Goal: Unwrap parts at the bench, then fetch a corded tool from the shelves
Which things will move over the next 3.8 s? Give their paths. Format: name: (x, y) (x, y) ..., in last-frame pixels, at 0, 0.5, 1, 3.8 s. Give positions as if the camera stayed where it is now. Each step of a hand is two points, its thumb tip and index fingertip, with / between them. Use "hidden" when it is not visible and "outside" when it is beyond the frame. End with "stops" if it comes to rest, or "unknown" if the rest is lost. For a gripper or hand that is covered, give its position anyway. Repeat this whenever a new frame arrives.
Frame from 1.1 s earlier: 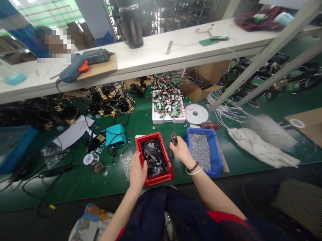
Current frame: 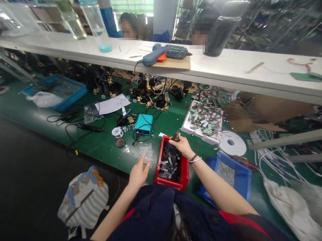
red plastic bin: (172, 163) (172, 163) (172, 163) (171, 151)
blue-handled cutting pliers: (176, 138) (166, 135) (164, 138) (191, 156)
left hand: (148, 165)/(146, 156) (153, 181)/(150, 170) (153, 177)/(151, 167) (157, 150)/(157, 149)
right hand: (168, 141)/(169, 140) (160, 138)/(162, 137) (161, 143)/(162, 139) (182, 157)/(179, 153)

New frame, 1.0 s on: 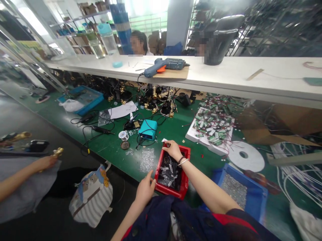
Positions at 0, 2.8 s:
red plastic bin: (173, 171) (173, 158)
blue-handled cutting pliers: (167, 144) (193, 164)
left hand: (152, 181)/(151, 172) (159, 155)/(158, 154)
right hand: (163, 148)/(165, 145) (182, 164)/(182, 161)

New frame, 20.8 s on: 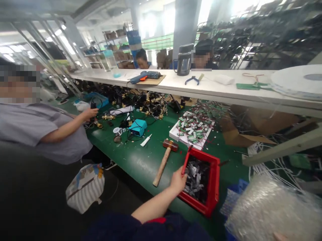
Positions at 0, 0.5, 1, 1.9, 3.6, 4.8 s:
red plastic bin: (199, 179) (208, 180) stops
wooden-handled mallet: (166, 157) (168, 157) (172, 158) (182, 162) stops
bubble wrap sheet: hidden hidden (187, 175) (170, 156) (155, 143) (137, 125)
teal soldering station: (138, 127) (138, 127) (138, 127) (138, 126) (143, 124) (146, 121)
left hand: (184, 176)/(186, 168) (163, 175)/(165, 170) (167, 173)/(168, 170) (136, 136)/(135, 131) (140, 134)/(141, 136) (123, 126)/(123, 122)

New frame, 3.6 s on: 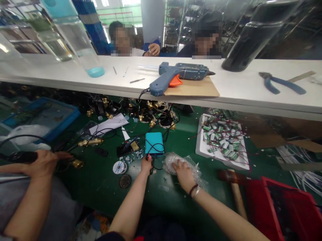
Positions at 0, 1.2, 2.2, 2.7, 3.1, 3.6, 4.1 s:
bubble wrap sheet: (182, 169) (145, 146) (135, 147) (141, 165) (155, 171) (197, 187) (210, 208)
teal soldering station: (154, 144) (160, 141) stops
black soldering iron stand: (129, 147) (124, 142) (122, 137) (128, 142) (134, 146) stops
left hand: (150, 156)/(150, 157) (122, 151)/(117, 144) (119, 145)/(113, 139) unknown
right hand: (181, 169)/(174, 163) (148, 152)/(153, 142) (135, 150)/(131, 149) (159, 170)/(147, 165) (163, 183)/(162, 172) (192, 189)/(207, 182) (206, 213)/(214, 202)

